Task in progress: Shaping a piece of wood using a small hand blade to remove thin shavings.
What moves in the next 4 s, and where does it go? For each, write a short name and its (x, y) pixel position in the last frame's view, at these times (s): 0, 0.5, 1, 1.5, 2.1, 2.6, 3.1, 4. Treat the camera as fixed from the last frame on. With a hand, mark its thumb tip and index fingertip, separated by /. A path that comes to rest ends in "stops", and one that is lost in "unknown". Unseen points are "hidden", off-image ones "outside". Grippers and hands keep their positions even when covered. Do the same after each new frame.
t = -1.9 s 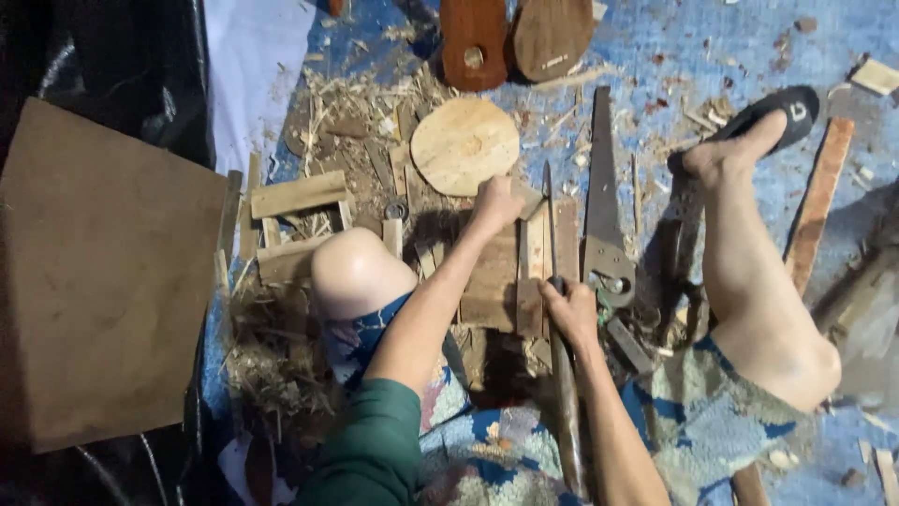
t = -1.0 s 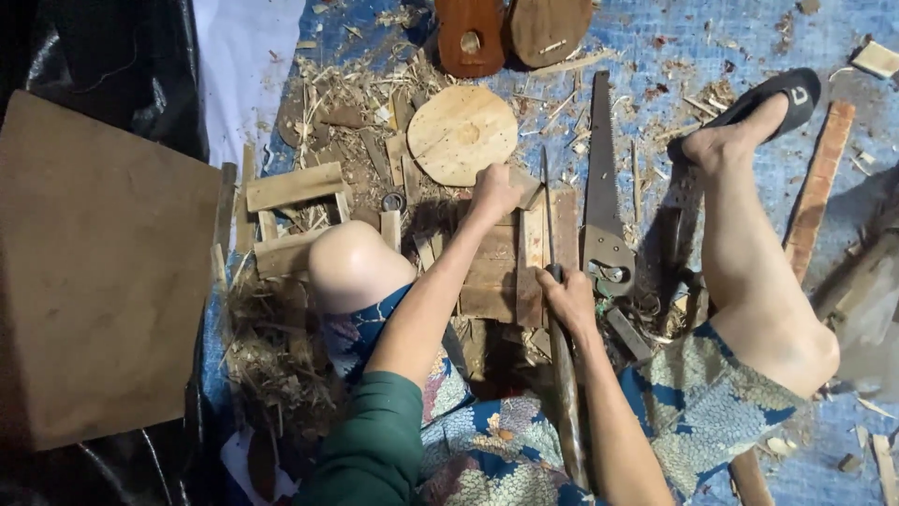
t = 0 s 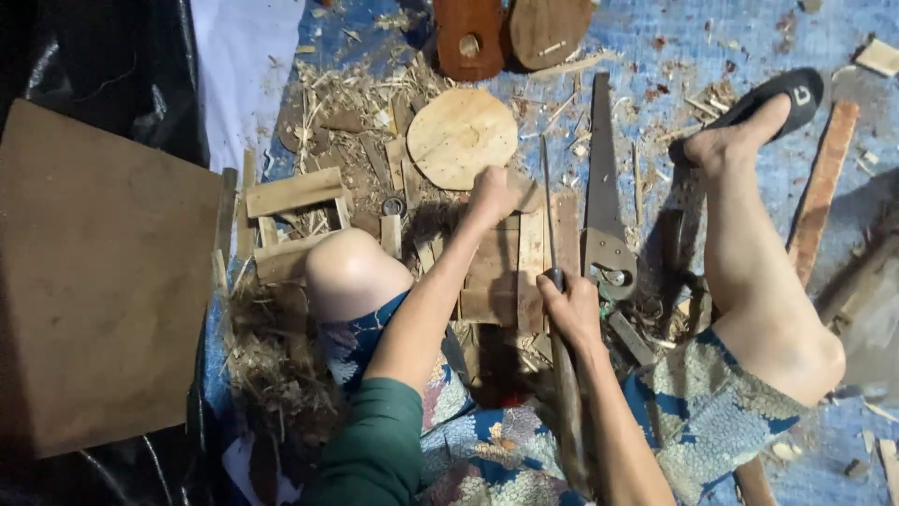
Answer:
small flat rectangular wood piece: (515, 188) (522, 190) (520, 188) (521, 186) (519, 192) (525, 193) (516, 200) (515, 170)
left hand: (517, 190)/(520, 185) (517, 189)/(519, 181) (516, 191)/(521, 183) (516, 191)/(516, 180) (503, 201)/(521, 185) (522, 193)/(520, 180) (510, 177)/(509, 172) (537, 164)/(521, 155)

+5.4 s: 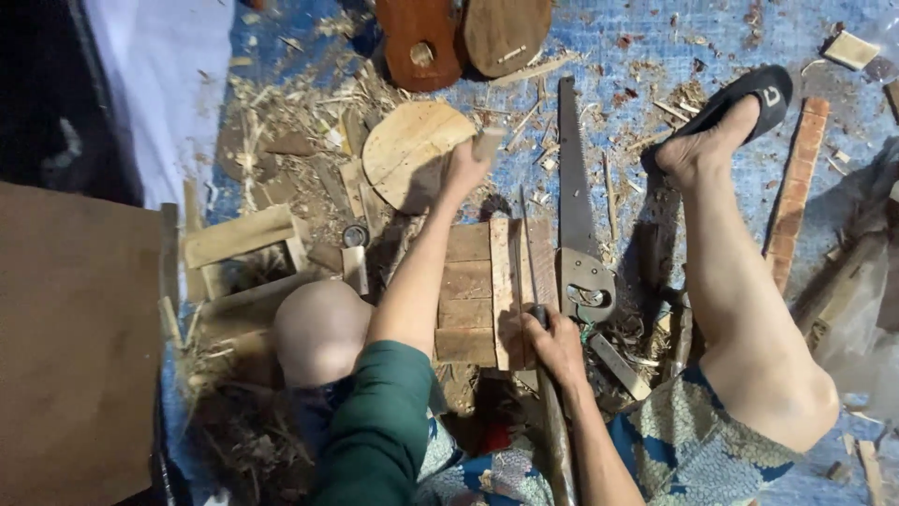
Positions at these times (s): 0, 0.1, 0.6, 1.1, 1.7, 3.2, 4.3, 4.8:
small flat rectangular wood piece: (485, 149) (475, 151) (470, 209) (479, 220) (476, 228) (469, 223) stops
hooked blade with long wooden handle: (541, 335) (546, 335) (539, 346) (538, 351) (534, 352) (527, 367) (525, 360) (524, 360)
left hand: (494, 160)/(488, 151) (503, 138)/(486, 135) (470, 182)/(466, 177) (437, 178)/(485, 170) (437, 184)/(464, 191) (430, 165)/(445, 182) (435, 164)/(449, 178) (426, 162)/(442, 177)
right hand: (520, 319)/(526, 324) (523, 319)/(529, 324) (521, 326)/(526, 331) (520, 328)/(525, 338) (516, 333)/(522, 341) (502, 354)/(510, 366) (505, 345)/(511, 355) (501, 349)/(509, 358)

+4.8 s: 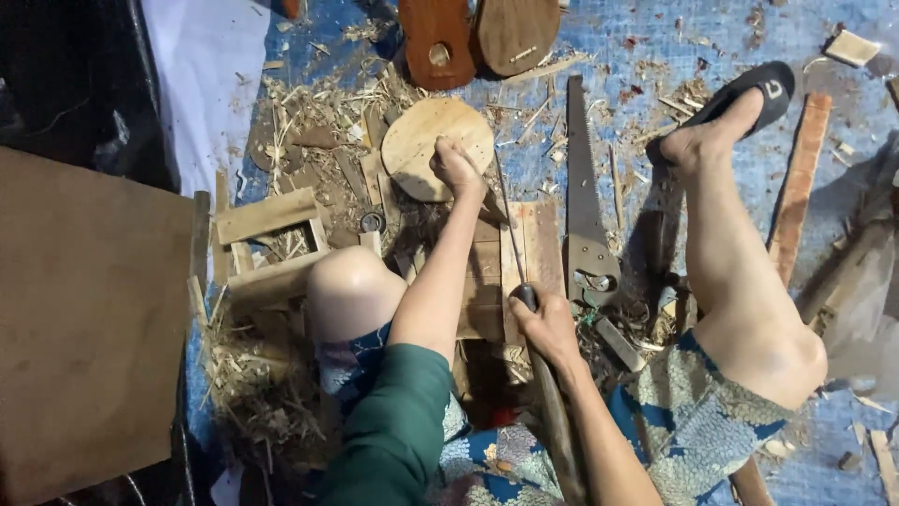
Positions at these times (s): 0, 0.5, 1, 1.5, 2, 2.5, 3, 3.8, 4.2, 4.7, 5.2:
left hand: (441, 138)/(457, 151) (442, 132)/(456, 148) (439, 128)/(453, 139) (436, 121)/(456, 132) (421, 123)/(444, 136) (429, 128)/(450, 141) (432, 139)/(453, 152) (425, 135)/(449, 146) (427, 137)/(451, 145) (422, 139)/(438, 148) (424, 145)/(441, 150)

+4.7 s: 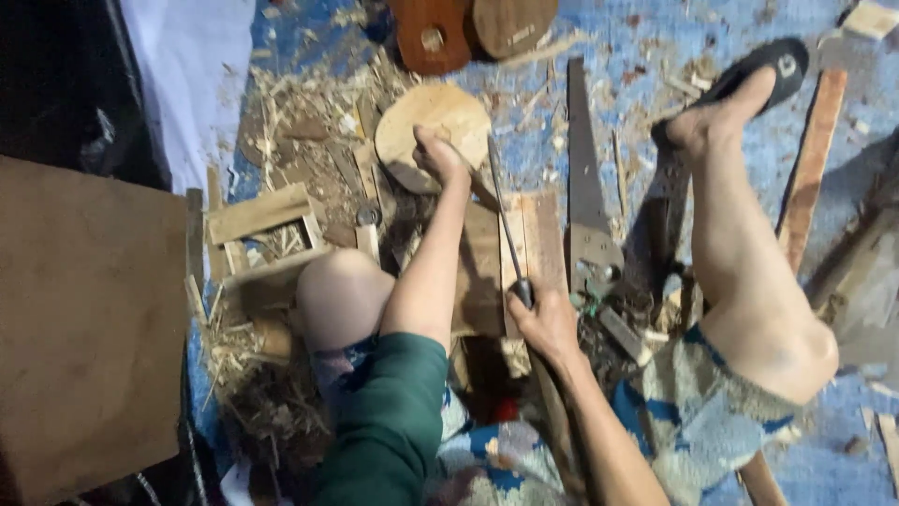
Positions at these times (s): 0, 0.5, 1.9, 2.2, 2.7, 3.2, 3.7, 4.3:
small flat rectangular wood piece: (473, 179) (473, 180) (490, 193) (501, 194) (489, 190) (482, 219) (516, 209) (492, 173)
hooked blade with long wooden handle: (528, 308) (529, 308) (561, 314) (554, 314) (553, 314) (561, 309) (585, 300) (564, 312)
left hand: (415, 129)/(432, 137) (417, 134)/(435, 139) (461, 145)/(475, 167) (480, 153)/(495, 169) (488, 160)/(497, 166) (469, 197)/(466, 198) (528, 229)/(518, 201) (518, 160)/(505, 141)
right hand: (507, 298)/(517, 298) (517, 297)/(523, 298) (537, 303)/(542, 322) (536, 306)/(529, 305) (536, 307)/(526, 303) (544, 300)/(537, 298) (572, 286)/(561, 285) (550, 292)/(544, 291)

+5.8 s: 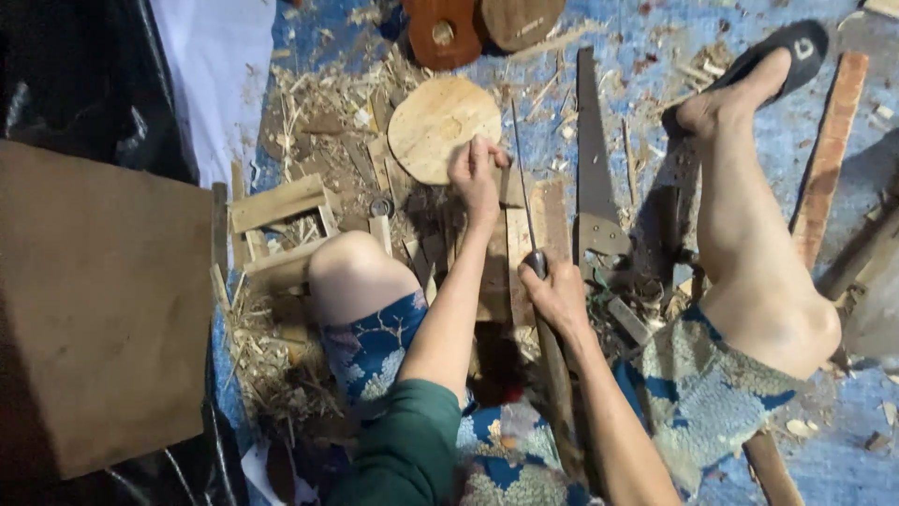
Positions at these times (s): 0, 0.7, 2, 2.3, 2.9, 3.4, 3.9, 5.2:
left hand: (480, 131)/(500, 155) (479, 137)/(498, 164) (487, 150)/(506, 180) (493, 155)/(511, 185) (512, 157)/(519, 176) (519, 190)/(523, 178) (506, 186)/(507, 198) (509, 189)/(506, 195)
right hand: (520, 269)/(529, 275) (521, 273)/(525, 281) (529, 273)/(534, 277) (533, 279)/(539, 282) (532, 275)/(538, 287) (531, 275)/(533, 296) (524, 268)/(534, 277) (530, 273)/(537, 280)

